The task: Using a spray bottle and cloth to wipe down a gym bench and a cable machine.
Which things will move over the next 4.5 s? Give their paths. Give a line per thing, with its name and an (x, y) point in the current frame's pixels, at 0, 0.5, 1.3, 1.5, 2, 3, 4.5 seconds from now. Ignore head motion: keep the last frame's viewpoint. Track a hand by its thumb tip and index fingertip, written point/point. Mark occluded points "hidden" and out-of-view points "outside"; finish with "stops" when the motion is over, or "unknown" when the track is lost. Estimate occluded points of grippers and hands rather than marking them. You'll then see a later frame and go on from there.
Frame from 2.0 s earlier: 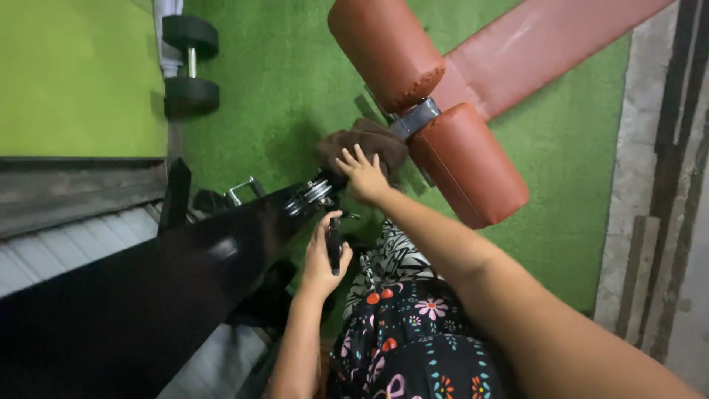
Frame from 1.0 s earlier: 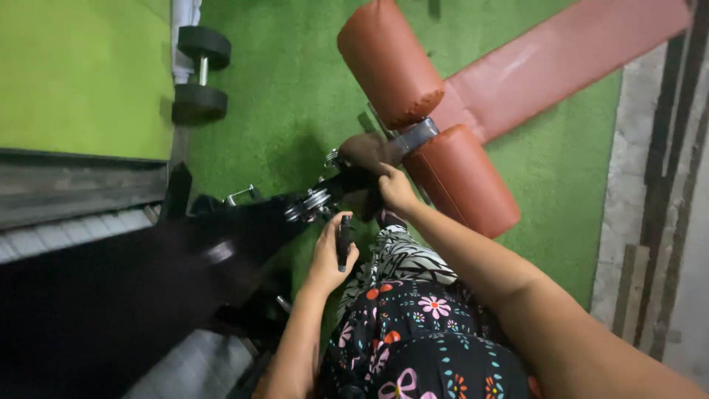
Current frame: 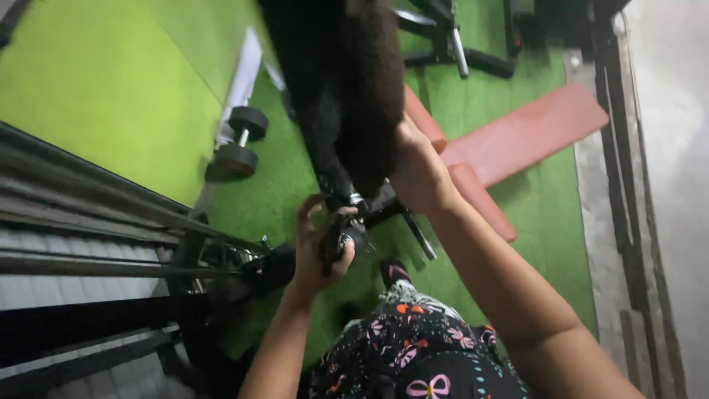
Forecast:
brown cloth: (371, 94) (367, 197) (368, 103) (382, 23) outside (347, 84) outside
black spray bottle: (341, 242) (331, 238) (339, 217) (348, 212) (361, 205) (361, 206) (298, 232)
left hand: (351, 243)/(353, 212) (338, 223)/(350, 189) (347, 209)/(344, 162) (354, 209)/(348, 169) (369, 200)/(365, 172) (368, 189)/(345, 156) (301, 212)/(321, 172)
right hand: (395, 122)/(368, 108) (377, 187)/(345, 186) (377, 118)/(356, 134) (360, 121)/(354, 122) (322, 104)/(298, 89) (322, 171)/(341, 76) (250, 29)/outside

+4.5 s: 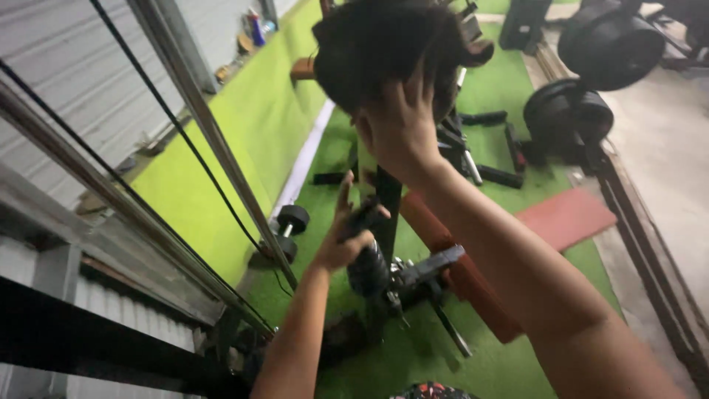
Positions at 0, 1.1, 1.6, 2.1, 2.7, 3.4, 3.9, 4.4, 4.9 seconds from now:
brown cloth: (388, 53) (377, 143) (400, 98) (387, 204) (397, 199) (400, 247) (405, 264) (314, 263) (253, 284)
black spray bottle: (366, 253) (369, 257) (378, 248) (387, 241) (390, 242) (390, 240) (366, 272) (273, 304) (224, 340)
left hand: (368, 238)/(385, 208) (380, 236)/(389, 212) (380, 231)/(397, 208) (387, 232)/(398, 212) (387, 234)/(393, 202) (390, 230)/(399, 206) (368, 253)/(377, 230) (293, 290)/(268, 258) (232, 310)/(219, 285)
right hand: (362, 120)/(365, 96) (368, 193)/(366, 177) (407, 72)/(399, 56) (388, 208)/(370, 217) (402, 199)/(384, 213) (396, 230)/(372, 233) (416, 258)/(399, 257) (329, 281)/(320, 275) (274, 294)/(263, 287)

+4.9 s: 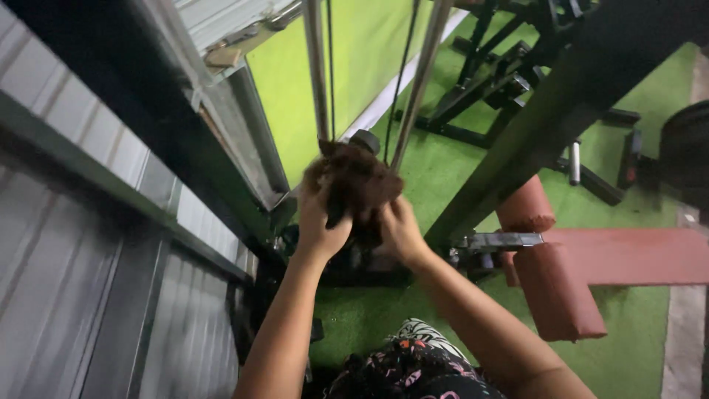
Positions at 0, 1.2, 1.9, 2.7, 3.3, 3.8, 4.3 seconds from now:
brown cloth: (360, 183) (291, 40) (304, 85) (319, 181) (392, 228) (406, 75) (381, 210)
black spray bottle: (337, 219) (344, 197) (350, 209) (264, 236) (317, 204) (342, 185) (348, 180)
left hand: (349, 197)/(349, 169) (357, 162)/(357, 132) (362, 170)/(350, 148) (260, 206)/(232, 162) (331, 178)/(307, 113) (352, 162)/(356, 135) (354, 151)/(355, 131)
right hand: (378, 200)/(366, 189) (296, 47)/(305, 4) (305, 93)/(309, 58) (325, 189)/(328, 157) (403, 227)/(393, 220) (415, 94)/(430, 64) (379, 197)/(365, 194)

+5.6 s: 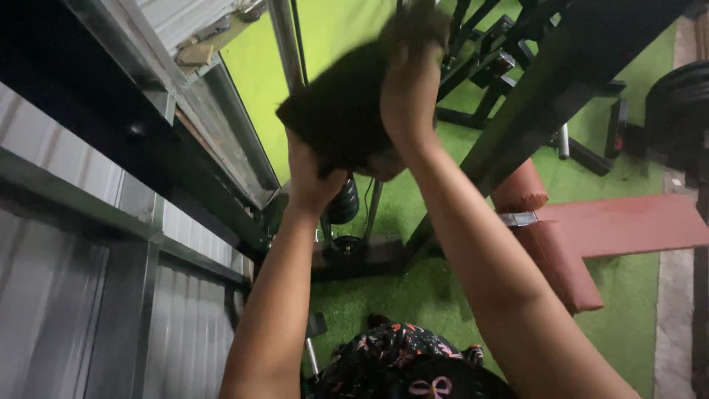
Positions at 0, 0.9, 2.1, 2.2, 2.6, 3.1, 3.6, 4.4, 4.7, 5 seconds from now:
brown cloth: (354, 105) (381, 226) (335, 234) (341, 231) (376, 219) (451, 267) (558, 307) outside outside outside
black spray bottle: (342, 195) (332, 177) (322, 275) (325, 271) (358, 269) (410, 300) (527, 332) outside outside outside
left hand: (343, 156)/(323, 114) (344, 157)/(341, 130) (332, 283)/(325, 257) (334, 282)/(328, 255) (365, 270)/(375, 244) (422, 302)/(440, 276) (531, 332)/(556, 321) outside outside outside
right hand: (402, 45)/(408, 29) (385, 214)/(381, 207) (342, 239)/(335, 232) (344, 240)/(336, 235) (376, 230)/(371, 220) (448, 279)/(453, 257) (535, 311)/(522, 298) outside outside outside

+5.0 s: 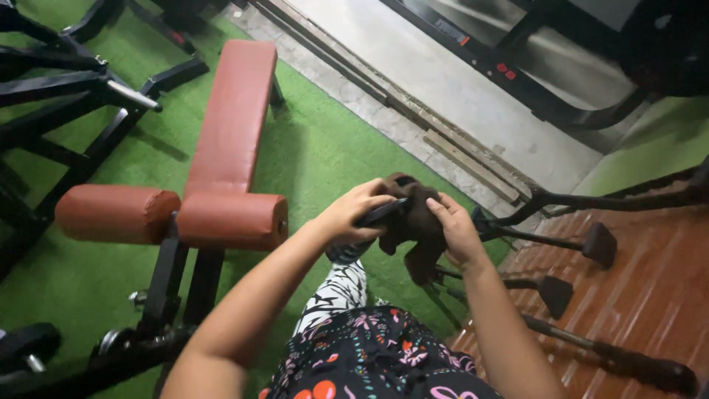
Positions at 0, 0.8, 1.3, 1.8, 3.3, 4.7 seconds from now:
brown cloth: (414, 219) (379, 121) (379, 96) (390, 16) outside outside
black spray bottle: (360, 231) (345, 110) (351, 106) (376, 20) outside outside
left hand: (381, 234)/(396, 202) (377, 139)/(396, 140) (375, 97)/(382, 77) (374, 35)/(384, 10) outside outside
right hand: (431, 201)/(421, 195) (317, 50)/(299, 65) (382, 54)/(373, 42) (393, 35)/(382, 14) outside outside

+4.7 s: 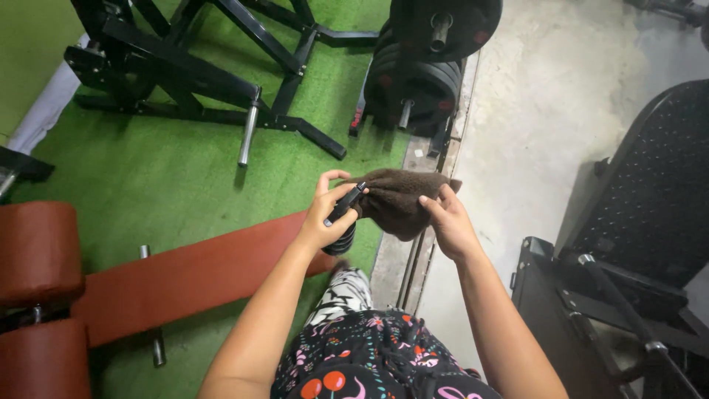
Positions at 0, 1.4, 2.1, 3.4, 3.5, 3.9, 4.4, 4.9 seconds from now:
brown cloth: (401, 199) (326, 57) (261, 7) (158, 14) (154, 26) (164, 24) outside outside
black spray bottle: (342, 222) (299, 117) (245, 56) (156, 28) (159, 35) (149, 30) outside outside
left hand: (353, 212)/(362, 190) (302, 104)/(303, 89) (240, 44)/(223, 32) (162, 27)/(152, 8) (166, 34)/(158, 17) (156, 34)/(148, 12) outside outside
right hand: (422, 198)/(420, 181) (336, 21)/(316, 36) outside (174, 3)/(164, 20) (170, 2)/(159, 19) (182, 39)/(177, 47) outside outside

